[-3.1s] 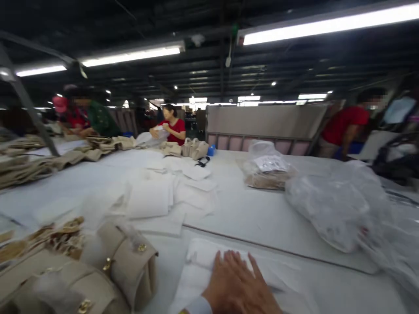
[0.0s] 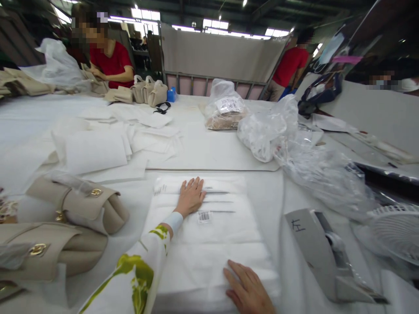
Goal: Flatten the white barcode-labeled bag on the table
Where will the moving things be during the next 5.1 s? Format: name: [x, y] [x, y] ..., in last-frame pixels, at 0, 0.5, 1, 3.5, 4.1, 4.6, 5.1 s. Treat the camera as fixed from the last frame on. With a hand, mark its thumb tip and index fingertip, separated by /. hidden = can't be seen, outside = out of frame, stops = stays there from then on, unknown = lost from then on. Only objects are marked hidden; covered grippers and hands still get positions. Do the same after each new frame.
left hand: [205, 192]/[203, 181] [201, 297]/[201, 252] [192, 297]/[200, 271] unknown
right hand: [232, 285]/[224, 271] [236, 273]/[227, 277] [231, 285]/[219, 283] [172, 188]/[173, 177] [215, 184]/[216, 173] [213, 191]/[216, 179] [204, 188]/[203, 184]

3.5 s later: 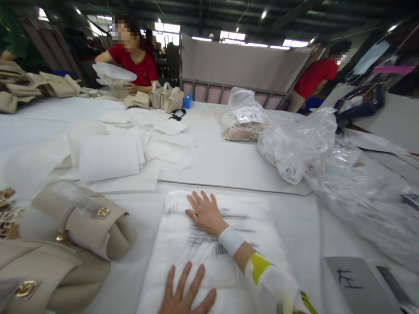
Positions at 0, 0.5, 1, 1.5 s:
right hand: [184, 212]/[186, 197] [235, 211]/[236, 196] [231, 217]/[235, 202] [221, 214]/[219, 207]

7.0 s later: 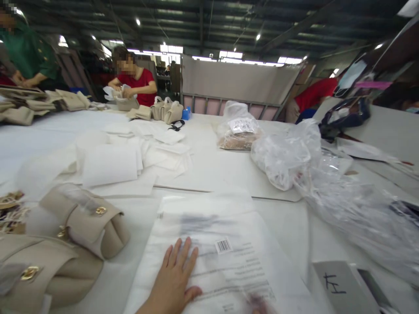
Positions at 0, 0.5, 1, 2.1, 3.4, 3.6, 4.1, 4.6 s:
single translucent barcode bag: hidden [239, 262] [202, 248] [204, 262] stops
left hand: [194, 287]/[197, 252] outside/[209, 276] [201, 298]/[206, 257] outside/[202, 304] [188, 297]/[192, 296] [204, 229]/[204, 206] [193, 223]/[186, 203] outside

